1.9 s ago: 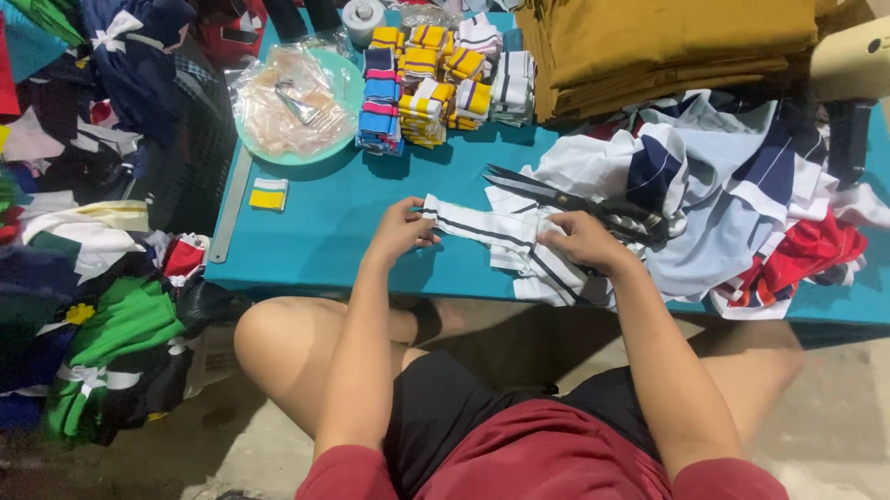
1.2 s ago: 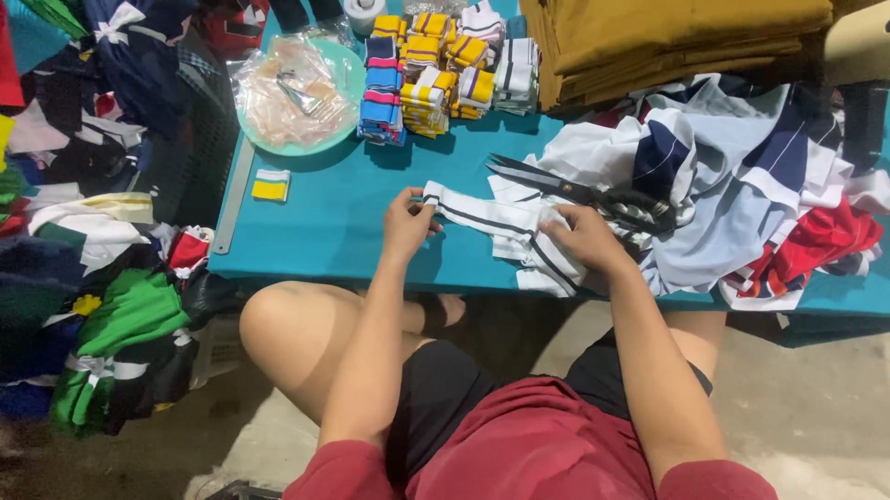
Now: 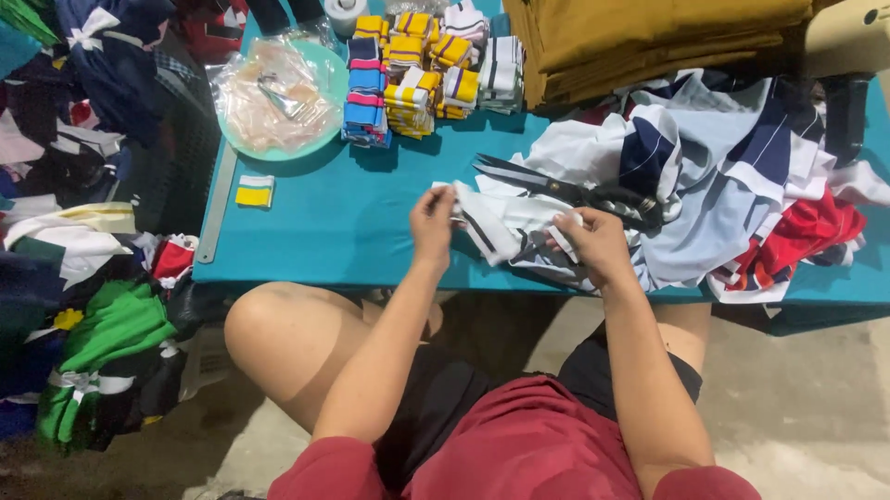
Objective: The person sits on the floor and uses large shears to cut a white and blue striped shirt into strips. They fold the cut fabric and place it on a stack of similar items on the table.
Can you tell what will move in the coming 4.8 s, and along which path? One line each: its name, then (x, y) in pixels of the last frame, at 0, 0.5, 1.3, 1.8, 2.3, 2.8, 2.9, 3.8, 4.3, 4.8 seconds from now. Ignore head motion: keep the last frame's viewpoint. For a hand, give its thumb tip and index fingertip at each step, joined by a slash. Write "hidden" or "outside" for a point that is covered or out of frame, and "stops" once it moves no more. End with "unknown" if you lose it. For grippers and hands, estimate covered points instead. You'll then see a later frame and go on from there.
white fabric strip with dark stripe: (489, 225) (484, 211) (495, 222) (486, 216) (491, 231) (508, 224) (500, 224) (436, 226) (432, 223) (449, 229)
left hand: (451, 189)/(453, 192) (425, 198)/(410, 186) (430, 228)/(425, 227) (468, 211)/(454, 209) (479, 223)/(475, 218) (443, 207)/(438, 210) (430, 194)/(426, 206) (520, 249)/(522, 231) (489, 231)/(493, 219) (506, 246)/(514, 240)
right hand: (551, 217)/(550, 215) (534, 223)/(529, 221) (564, 252)/(564, 253) (524, 231)/(517, 216) (523, 234)/(524, 231) (559, 229)/(560, 228) (552, 229)/(553, 230) (532, 232)/(528, 238) (536, 254)/(562, 263) (567, 248)/(570, 245)

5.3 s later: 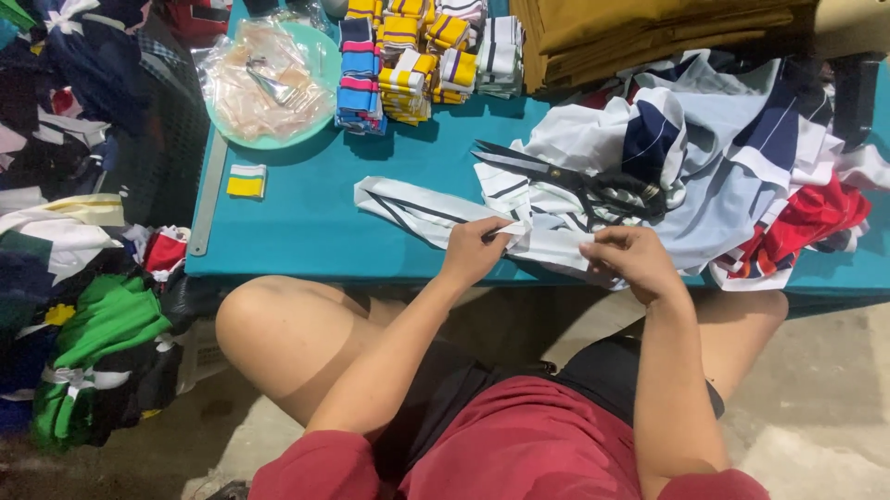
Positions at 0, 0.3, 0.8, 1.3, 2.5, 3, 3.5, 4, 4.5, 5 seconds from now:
white fabric strip with dark stripe: (448, 215) (445, 216) (457, 217) (460, 221) (480, 224) (512, 221) (505, 210) (501, 213) (450, 201) (446, 203)
left hand: (508, 230)/(513, 222) (533, 212)/(527, 215) (559, 230)/(566, 223) (576, 230)/(570, 230) (378, 188)/(380, 180) (397, 190)/(404, 203) (395, 199)/(383, 202) (385, 196)/(372, 176) (335, 177)/(321, 165) (322, 182)/(307, 165)
right hand: (583, 248)/(587, 242) (558, 226)/(561, 228) (575, 226)/(576, 225) (583, 226)/(579, 227) (573, 222)/(574, 227) (626, 211)/(630, 221) (631, 210)/(632, 220) (625, 211)/(622, 218) (570, 209)/(567, 209) (563, 213)/(566, 210)

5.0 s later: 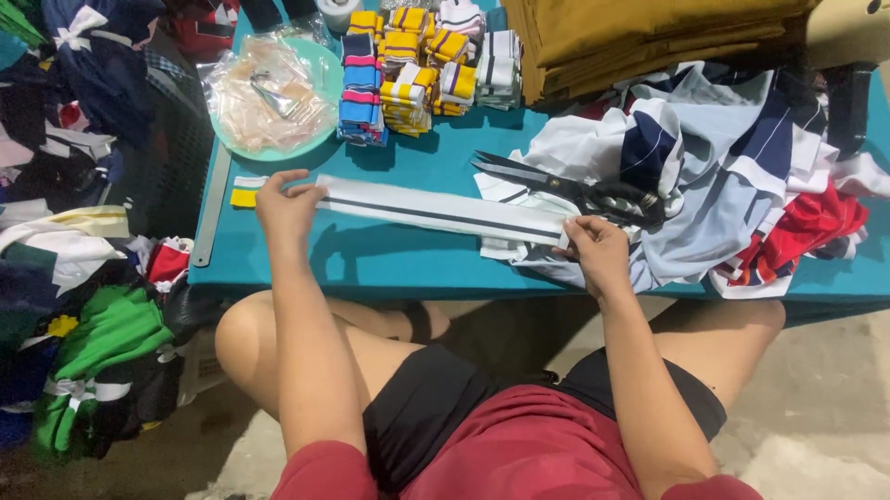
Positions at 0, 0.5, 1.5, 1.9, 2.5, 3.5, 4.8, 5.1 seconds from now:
white fabric strip with dark stripe: (445, 212) (458, 225) (477, 225) (512, 236) (523, 222) (478, 221) (498, 238) (482, 231)
left hand: (323, 192)/(308, 176) (389, 189)/(380, 167) (530, 225)/(530, 199) (474, 222)/(486, 190) (502, 230)/(509, 228) (421, 210)/(407, 190) (484, 223)/(488, 201) (468, 204)/(451, 200)
right hand: (561, 222)/(564, 219) (536, 222)/(537, 223) (546, 220)/(541, 229) (538, 227)/(537, 232) (553, 199)/(552, 204) (540, 221)/(542, 218) (508, 227)/(510, 228) (499, 219)/(501, 219)

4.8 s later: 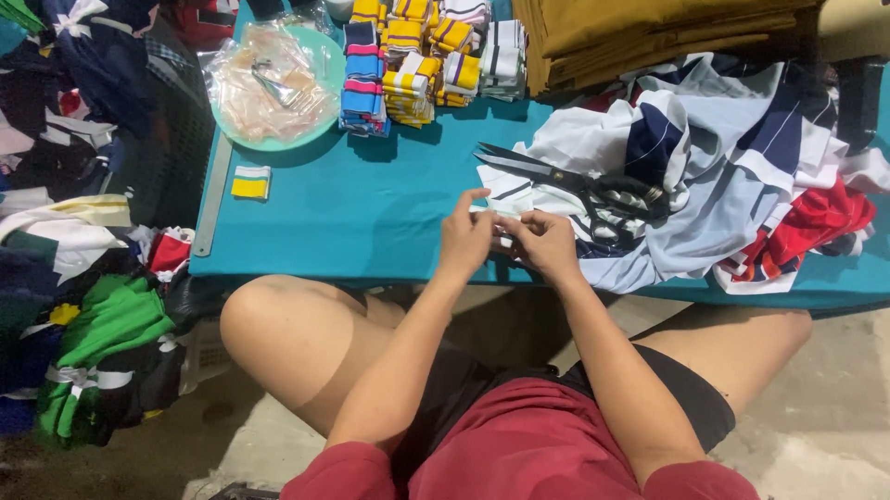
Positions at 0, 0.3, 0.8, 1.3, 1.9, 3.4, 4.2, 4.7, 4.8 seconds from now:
white fabric strip with dark stripe: (501, 232) (484, 225) (481, 212) (497, 223) (512, 230) (505, 226) (492, 213) stops
left hand: (487, 217)/(491, 195) (471, 197)/(454, 193) (463, 205)/(461, 204) (478, 208)/(473, 209) (508, 219)/(509, 228) (503, 226)/(505, 218) (473, 201)/(471, 201) stops
right hand: (511, 221)/(513, 223) (501, 213)/(503, 213) (499, 201)/(501, 203) (508, 215)/(510, 217) (513, 211)/(510, 218) (514, 215)/(514, 220) (516, 216)/(514, 216) (511, 215)/(509, 216) (503, 218)/(506, 217)

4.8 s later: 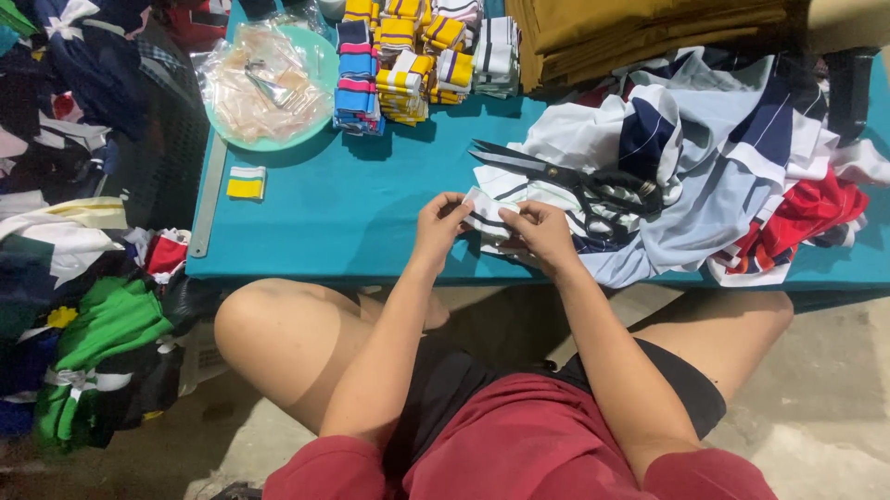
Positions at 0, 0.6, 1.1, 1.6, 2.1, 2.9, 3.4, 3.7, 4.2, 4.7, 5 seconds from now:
white fabric strip with dark stripe: (487, 214) (487, 211) (491, 215) (511, 223) (506, 219) (507, 216) (513, 208) (516, 95) (495, 36) (497, 51) (491, 51)
left hand: (472, 201)/(471, 201) (463, 199)/(465, 199) (474, 208)/(472, 203) (511, 218)/(507, 213) (499, 205)/(485, 200) (515, 222)/(508, 212) (504, 219)/(501, 211) (506, 229)/(508, 214) (507, 227)/(507, 222) stops
right hand: (497, 212)/(501, 212) (505, 216)/(507, 218) (503, 212)/(508, 217) (518, 201)/(509, 221) (525, 204)/(516, 207) (517, 213)/(518, 212) (520, 206)/(520, 208) (525, 89)/(522, 94) (502, 33)/(495, 44) (503, 42)/(507, 44) (493, 46)/(521, 42)

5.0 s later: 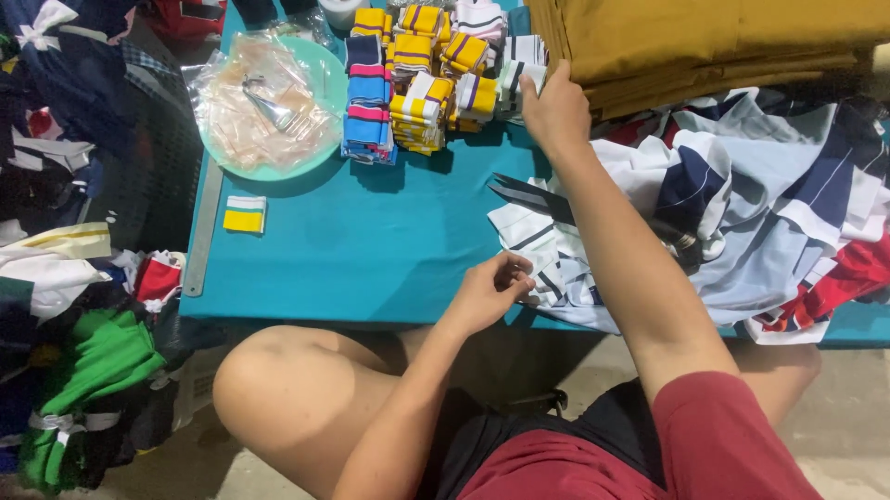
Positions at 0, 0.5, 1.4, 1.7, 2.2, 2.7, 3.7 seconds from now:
large black shears: (556, 206) (556, 206) (556, 206) (556, 206) (556, 206) (579, 218) (689, 169)
white and blue striped shirt: (702, 211) (702, 211) (702, 211) (702, 211) (702, 211) (697, 222) (634, 259)
left hand: (532, 281)/(531, 272) (530, 282)/(532, 274) (473, 238)/(481, 237) (473, 242)/(481, 240) (475, 243)/(483, 238) (518, 276)/(527, 267) (443, 232)/(450, 233)
right hand: (522, 76)/(551, 70) (533, 91)/(561, 32) (480, 127)/(498, 73) (486, 134)/(496, 75) (521, 166)/(524, 129) (557, 228)/(569, 206) (694, 180)/(696, 162)

